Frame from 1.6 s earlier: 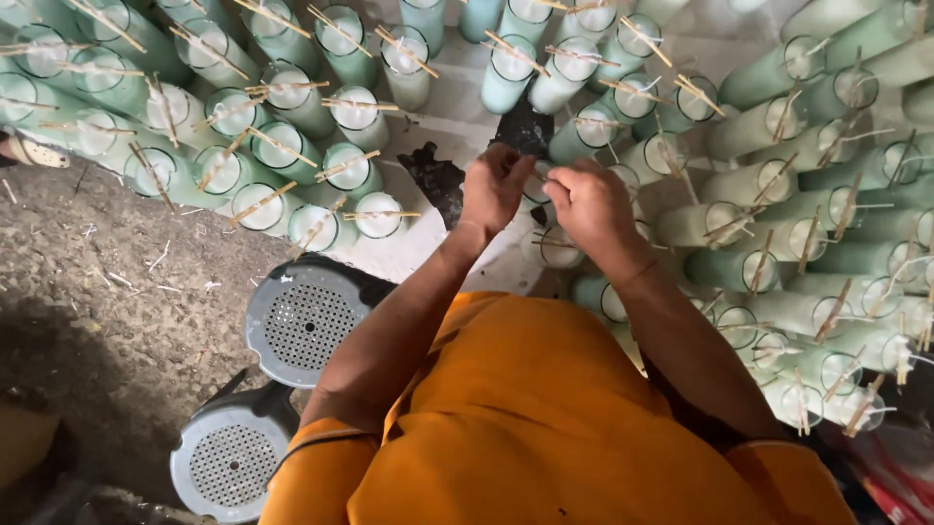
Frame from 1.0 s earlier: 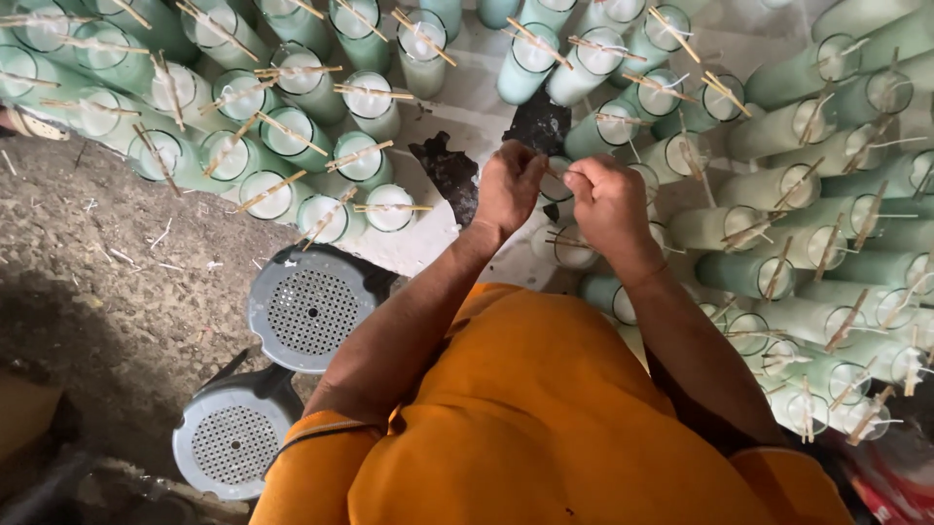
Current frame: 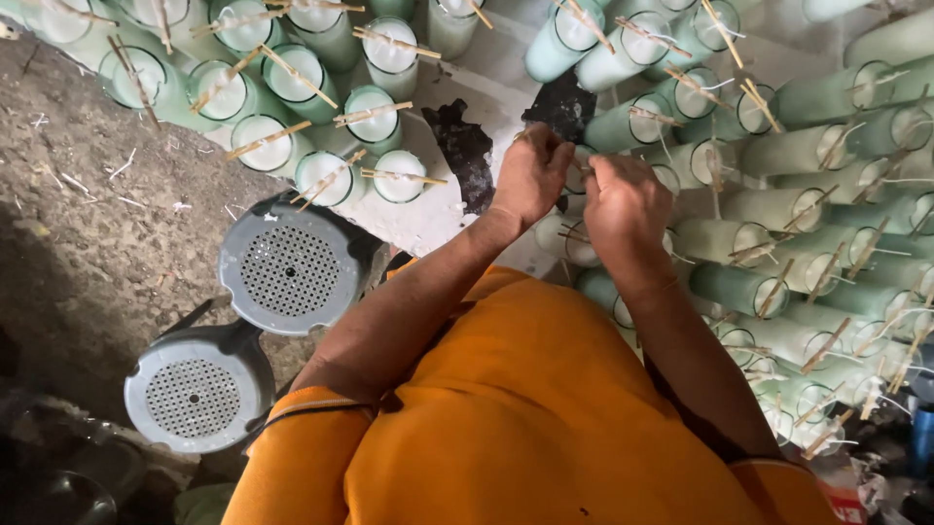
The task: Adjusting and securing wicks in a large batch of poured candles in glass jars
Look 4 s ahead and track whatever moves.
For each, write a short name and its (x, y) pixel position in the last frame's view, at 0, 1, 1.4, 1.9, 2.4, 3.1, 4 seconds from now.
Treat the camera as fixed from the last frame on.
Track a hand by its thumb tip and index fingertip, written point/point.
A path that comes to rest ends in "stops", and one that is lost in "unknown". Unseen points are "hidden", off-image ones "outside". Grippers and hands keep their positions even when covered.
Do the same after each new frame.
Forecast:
mint green candle in glass jar: (576, 171) (564, 173) (471, 95) (463, 80) (463, 80) (463, 80) hidden
whitish candle in glass jar: (569, 239) (569, 239) (569, 239) (569, 239) (570, 241) (476, 157) (487, 151)
left hand: (573, 145)/(560, 151) (530, 193)/(518, 190) (458, 260)/(452, 261) (485, 257)/(481, 254) (579, 275)/(598, 218) (506, 178)/(468, 133) (558, 66)/(565, 50)
right hand: (590, 175)/(593, 157) (559, 198)/(571, 126) (469, 124)/(473, 48) (638, 146)/(649, 123) (700, 266)/(717, 255) (707, 230)/(715, 213) outside

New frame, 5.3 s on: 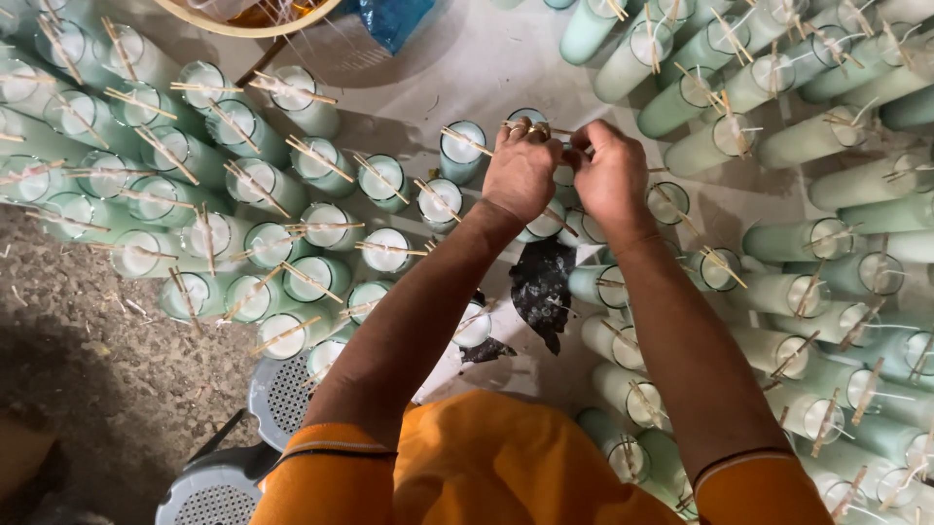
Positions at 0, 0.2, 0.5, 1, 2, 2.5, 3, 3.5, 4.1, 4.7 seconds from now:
left hand: (551, 163)/(556, 161) (550, 160)/(557, 158) (550, 159)/(558, 155) (554, 157)/(560, 152) (546, 161)/(551, 158) (543, 161)/(550, 158) (548, 161)/(552, 158) (560, 163)/(560, 157) (540, 162)/(548, 159) (567, 198)/(586, 175)
right hand: (574, 150)/(574, 140) (579, 163)/(570, 149) (576, 179)/(565, 143) (573, 179)/(562, 145) (576, 169)/(561, 145) (574, 172)/(560, 147) (572, 173)/(559, 141) (564, 175)/(560, 144) (586, 166)/(585, 150) (763, 351)/(776, 349)

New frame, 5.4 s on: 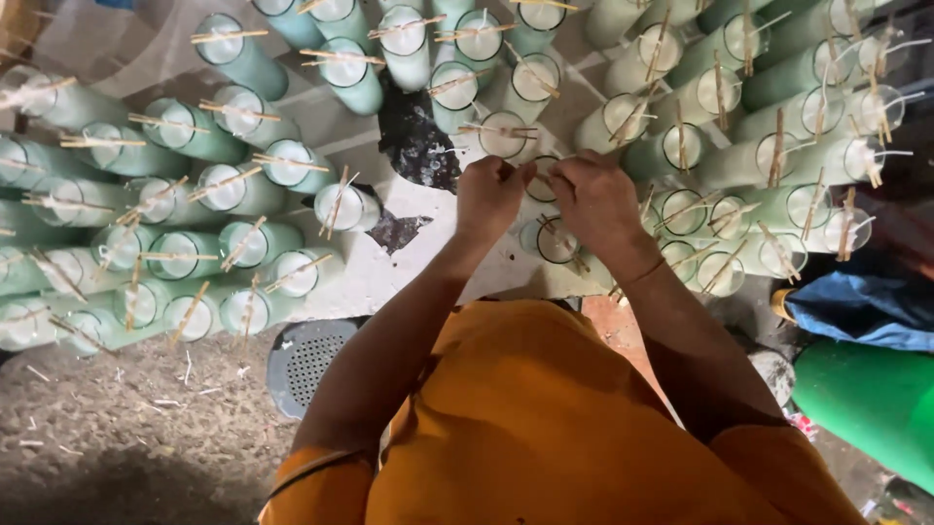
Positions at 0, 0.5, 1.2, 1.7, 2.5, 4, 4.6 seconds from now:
pale green candle in glass jar: (544, 179) (544, 179) (544, 179) (544, 179) (480, 223) (331, 318) (331, 318)
left hand: (533, 169)/(515, 187) (527, 165)/(519, 176) (528, 167)/(522, 176) (527, 170)/(519, 180) (496, 250)/(459, 226) (521, 246)/(514, 220) (548, 227)/(542, 226)
right hand: (555, 172)/(552, 167) (558, 169)/(565, 173) (559, 180)/(553, 179) (562, 168)/(563, 161) (483, 208)/(481, 192) (546, 249)/(551, 249) (560, 245)/(563, 247)

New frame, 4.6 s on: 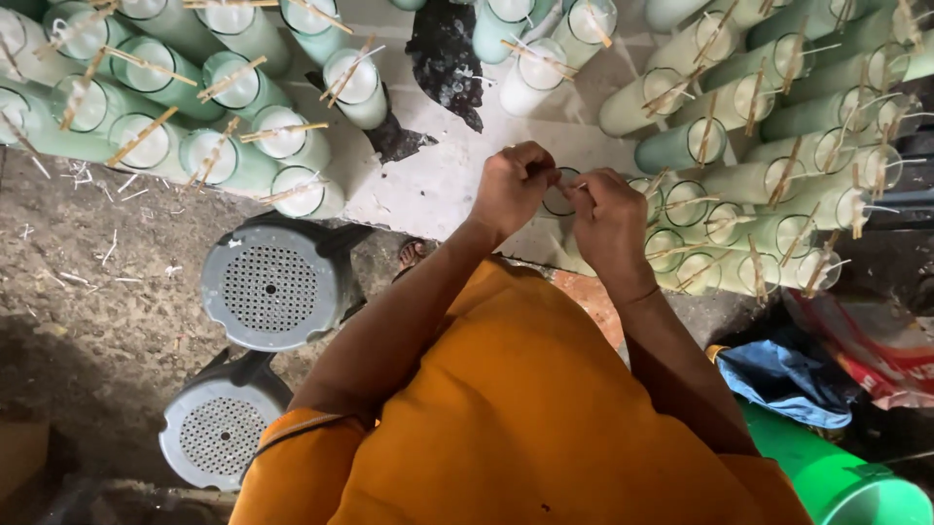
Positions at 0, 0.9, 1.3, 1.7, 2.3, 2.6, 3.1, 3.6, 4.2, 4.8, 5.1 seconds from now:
blue-green candle in glass jar: (559, 191) (559, 191) (558, 194) (416, 173) (366, 159) stops
light green candle in glass jar: hidden (625, 202) (625, 202) (625, 202) (625, 202) (627, 205) (620, 203) (534, 176) stops
left hand: (558, 172)/(553, 169) (559, 175)/(555, 175) (560, 222)/(554, 169) (441, 189)/(397, 154) (464, 227)/(412, 200) (605, 222)/(634, 182) (610, 226)/(635, 182) (504, 190)/(543, 157) (524, 191)/(513, 202) (518, 177)/(510, 191) (518, 178)/(510, 191)
right hand: (569, 187)/(571, 188) (571, 201)/(575, 199) (674, 205)/(694, 175) (683, 208)/(696, 170) (696, 192)/(708, 159) (699, 206)/(708, 178) (678, 196)/(682, 171) (570, 180)/(564, 158) (538, 174)/(542, 171) (536, 159)/(545, 160) (543, 154)/(549, 139)

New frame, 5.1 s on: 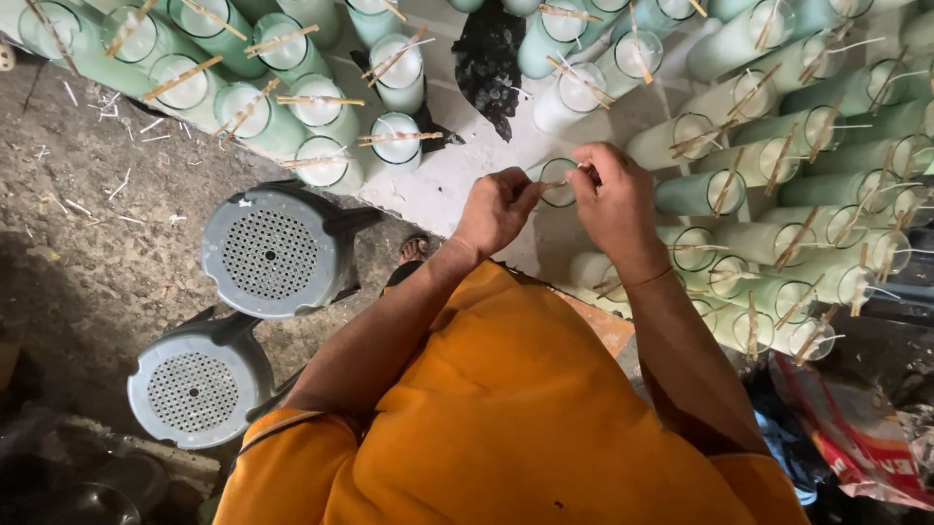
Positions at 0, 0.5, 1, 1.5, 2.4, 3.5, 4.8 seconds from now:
light green candle in glass jar: (555, 181) (555, 181) (555, 181) (555, 181) (421, 197) stops
cream candle in glass jar: (597, 273) (597, 273) (597, 273) (597, 273) (597, 273) (614, 236) (572, 196)
left hand: (541, 188)/(530, 200) (542, 187)/(527, 203) (541, 188)/(527, 203) (545, 231)/(519, 169) (446, 221)/(406, 175) (479, 267)/(468, 262) (561, 197)/(537, 214)
right hand: (570, 170)/(579, 156) (589, 182)/(579, 178) (591, 179)/(581, 182) (619, 171)/(610, 149) (664, 289)/(673, 282) (641, 255)/(638, 286) (576, 187)/(587, 185)

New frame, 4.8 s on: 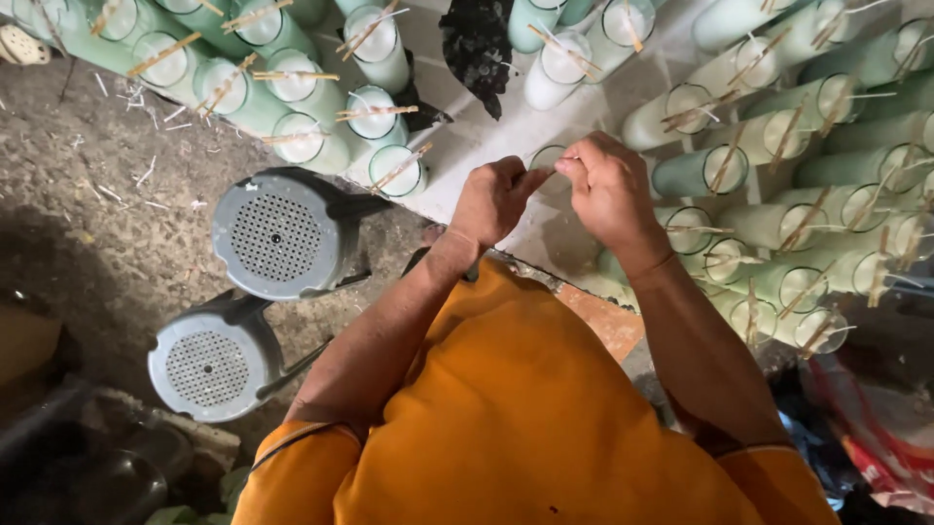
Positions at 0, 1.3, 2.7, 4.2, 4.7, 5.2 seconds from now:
cream candle in glass jar: (550, 169) (538, 171) (430, 57) stops
white candle in glass jar: (559, 67) (559, 67) (555, 68) (465, 112) stops
pale green candle in glass jar: (619, 31) (619, 31) (621, 27) (568, 115) (583, 113) (583, 113)
left hand: (543, 172)/(520, 191) (537, 182)/(522, 172) (541, 134)/(519, 89) (516, 200)/(506, 187) (582, 104)/(577, 109) (584, 114)/(579, 118)
right hand: (555, 160)/(566, 158) (535, 205)/(551, 149) (624, 55)/outside (580, 123)/(595, 78) (601, 110)/(596, 101) (604, 107)/(596, 103)

